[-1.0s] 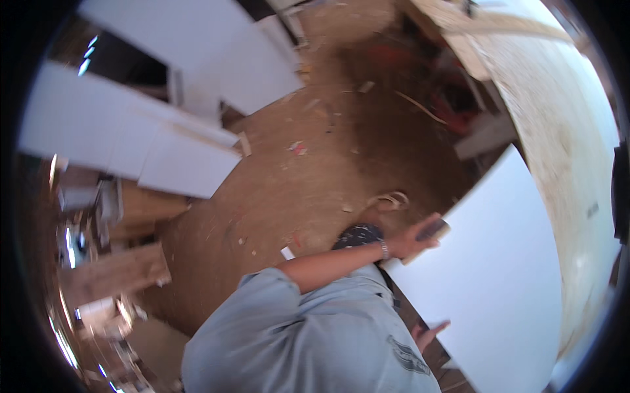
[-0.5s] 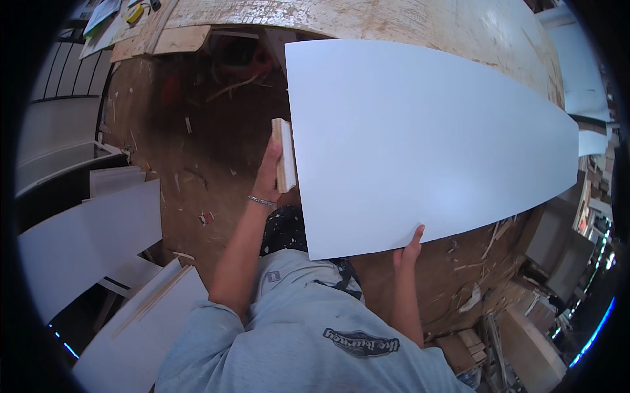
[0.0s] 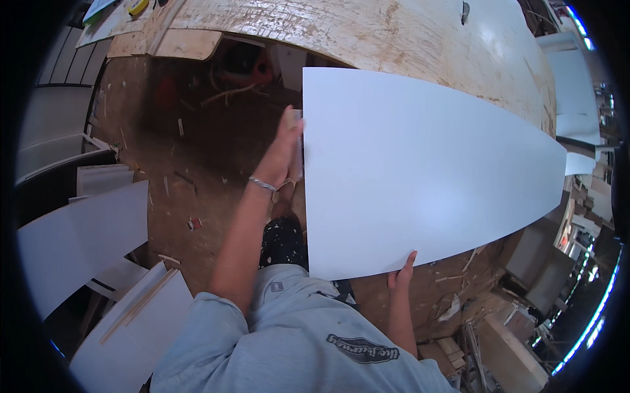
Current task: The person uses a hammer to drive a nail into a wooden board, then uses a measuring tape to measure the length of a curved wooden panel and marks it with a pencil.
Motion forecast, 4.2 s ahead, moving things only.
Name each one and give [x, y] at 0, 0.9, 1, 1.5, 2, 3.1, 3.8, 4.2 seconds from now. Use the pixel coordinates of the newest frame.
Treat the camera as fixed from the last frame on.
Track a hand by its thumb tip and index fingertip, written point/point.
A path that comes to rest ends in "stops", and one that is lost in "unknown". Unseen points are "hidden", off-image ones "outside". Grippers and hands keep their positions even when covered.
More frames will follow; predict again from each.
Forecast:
long white laminated panel: [433, 167] [435, 173] [435, 173] [429, 169] [428, 177] [465, 173] stops
small wooden sanding block: [295, 145] [296, 83] [298, 101] [300, 103] [295, 202] [222, 211] [141, 182] [104, 122]
left hand: [295, 130]/[288, 115] [303, 88]/[301, 77] [305, 104]/[303, 90] [306, 105]/[307, 97] [305, 211]/[302, 181] [219, 223]/[221, 202] [128, 166]/[146, 162] [105, 109]/[98, 119]
right hand: [416, 253]/[405, 245] [417, 252]/[405, 243] [417, 254]/[406, 244] [419, 251]/[409, 241] [414, 246]/[404, 234] [184, 316]/[173, 307] [251, 150]/[258, 148] [209, 114]/[212, 122]

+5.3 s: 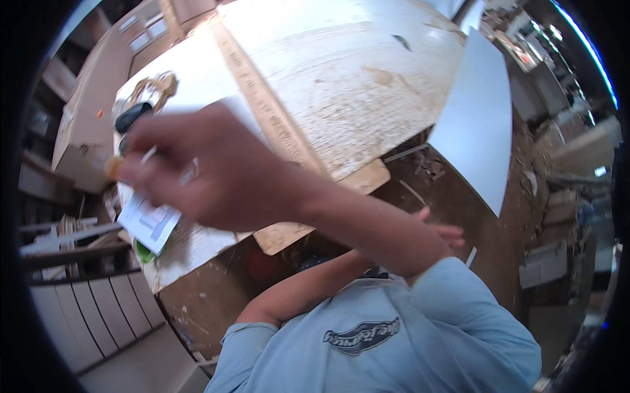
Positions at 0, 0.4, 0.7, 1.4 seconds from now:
left hand: [429, 213]/[459, 239] [469, 195]/[496, 215] [522, 182]/[523, 170] [492, 226]/[491, 226]
right hand: [148, 173]/[165, 178] [424, 212]/[431, 206] [491, 205]/[490, 199] [524, 268]/[520, 262]

